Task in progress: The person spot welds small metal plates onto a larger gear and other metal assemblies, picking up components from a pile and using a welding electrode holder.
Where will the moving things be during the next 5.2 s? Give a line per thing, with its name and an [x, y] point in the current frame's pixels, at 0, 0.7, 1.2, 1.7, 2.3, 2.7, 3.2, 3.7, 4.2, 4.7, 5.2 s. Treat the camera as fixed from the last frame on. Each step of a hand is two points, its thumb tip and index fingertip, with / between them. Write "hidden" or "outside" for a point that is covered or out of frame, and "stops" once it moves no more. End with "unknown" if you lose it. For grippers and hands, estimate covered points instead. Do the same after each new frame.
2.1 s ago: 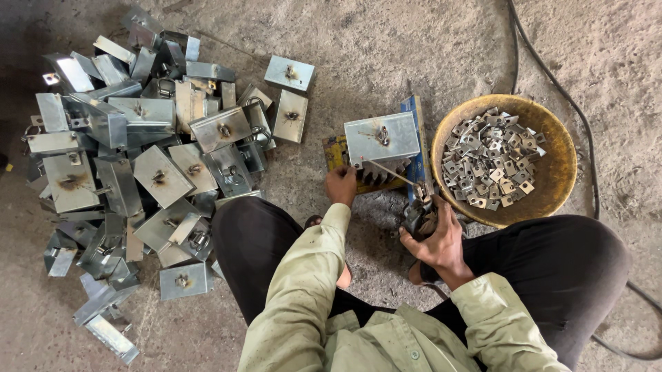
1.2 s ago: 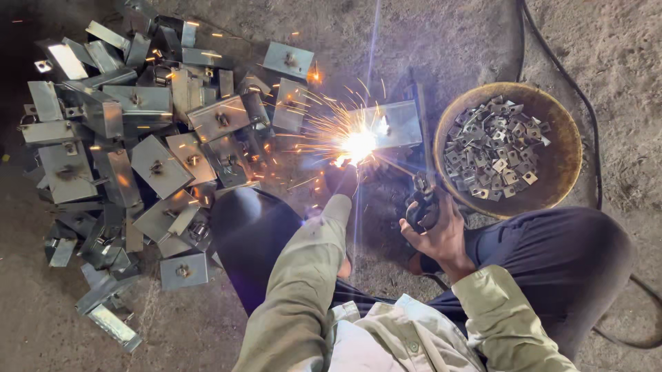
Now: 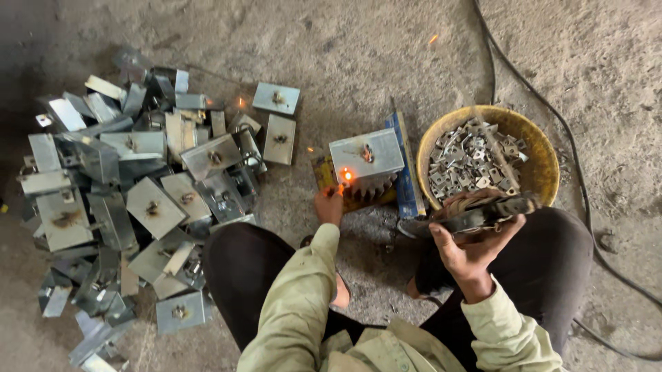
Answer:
welding electrode holder with rod: [484, 213] [493, 198] [455, 211] [419, 216] [415, 217] [415, 218] [415, 217] [416, 215] [468, 204] [547, 203] [560, 200]
galvanized metal box with latch: [366, 156] [357, 161] [347, 155] [344, 151] [343, 149] [343, 148] [342, 148] [344, 150] [346, 155] [373, 161] [373, 161]
small metal plate with hole: [348, 184] [363, 195] [376, 172] [375, 161] hidden hidden hidden hidden [385, 149] [397, 135] [397, 135]
left hand: [339, 188]/[340, 187] [318, 176]/[329, 178] [330, 178]/[333, 174] [340, 176]/[343, 173] [340, 178]/[339, 175] [342, 179]/[343, 172] [343, 179]/[342, 174] [343, 178]/[344, 176] [357, 180]/[362, 177] [420, 185]/[414, 190] [446, 187]/[444, 183]
right hand: [435, 228]/[510, 203] [471, 197]/[501, 188] [428, 216]/[458, 197] [402, 234]/[436, 190] [401, 230]/[430, 191] [401, 230]/[428, 193] [400, 230]/[427, 194] [402, 229]/[429, 194] [446, 203]/[480, 180] [522, 201]/[549, 187] [534, 201]/[563, 187]

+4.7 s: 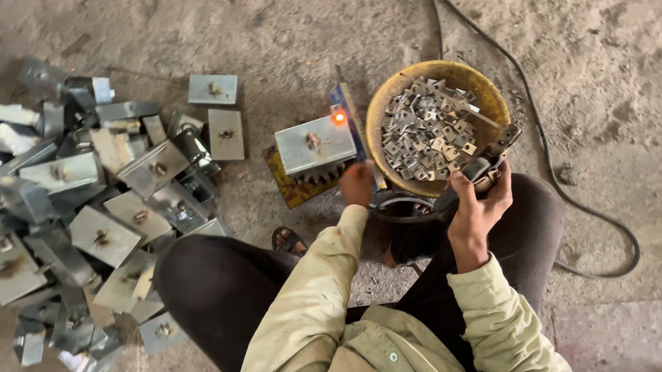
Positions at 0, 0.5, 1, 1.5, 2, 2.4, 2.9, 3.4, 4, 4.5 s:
welding electrode holder with rod: [480, 168] [494, 162] [430, 170] [376, 193] [399, 204] [357, 217] [353, 225] stops
small metal plate with hole: hidden hidden hidden [284, 187] [292, 176] [296, 177] [293, 177] [295, 176] hidden hidden
left hand: [371, 161]/[367, 167] [401, 155]/[398, 152] [365, 181]/[363, 170] [284, 191]/[280, 191] [295, 181]/[299, 183] [294, 183]/[299, 186] [291, 183]/[293, 187] [293, 184]/[294, 187] [299, 183]/[298, 184] [300, 183]/[290, 182]
right hand: [455, 171]/[481, 151] [468, 168]/[496, 147] [406, 176]/[430, 151] [354, 204]/[387, 165] [408, 191]/[402, 183] [349, 240]/[364, 201] [345, 249]/[358, 202] [347, 249]/[360, 205] [342, 252]/[352, 209] [342, 249]/[351, 214]

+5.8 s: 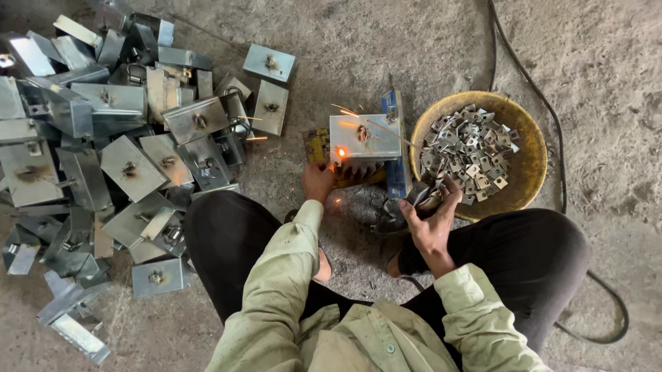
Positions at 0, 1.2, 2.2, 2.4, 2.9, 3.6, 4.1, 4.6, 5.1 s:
welding electrode holder with rod: [426, 196] [456, 185] [412, 195] [410, 192] [411, 192] [409, 192] [453, 180] [473, 188] [463, 194]
galvanized metal box with latch: [365, 136] [359, 142] [346, 125] [345, 124] [343, 123] [342, 125] [343, 123] [348, 133] outside
small metal plate with hole: [339, 160] [364, 178] hidden hidden hidden hidden [376, 142] [377, 68] outside
left hand: [333, 163]/[329, 167] [331, 150]/[335, 146] [343, 151]/[342, 152] [342, 153]/[340, 152] [338, 153]/[335, 151] [337, 155]/[333, 149] [335, 157]/[335, 153] [342, 148]/[338, 149] [310, 13]/outside
right hand: [404, 203]/[447, 179] [447, 183]/[474, 172] [396, 206]/[429, 172] [396, 205]/[427, 171] [395, 206]/[426, 169] [393, 206]/[425, 172] [427, 187]/[471, 167] [461, 190]/[494, 180] [455, 196]/[483, 182]

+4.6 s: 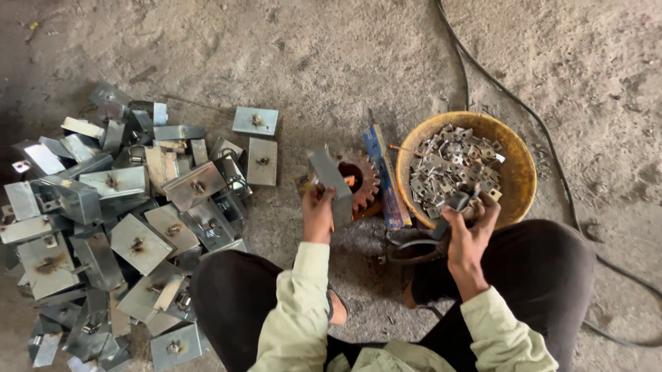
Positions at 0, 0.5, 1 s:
welding electrode holder with rod: [458, 205] [452, 211] [439, 216]
galvanized metal box with latch: [330, 176] [324, 3] hidden
small metal plate with hole: [349, 110] [328, 25] hidden
left hand: [331, 188]/[328, 190] [279, 78]/[263, 69] [290, 187]/[272, 185]
right hand: [448, 208]/[477, 193] [445, 214]/[469, 196] [433, 213]/[451, 194]

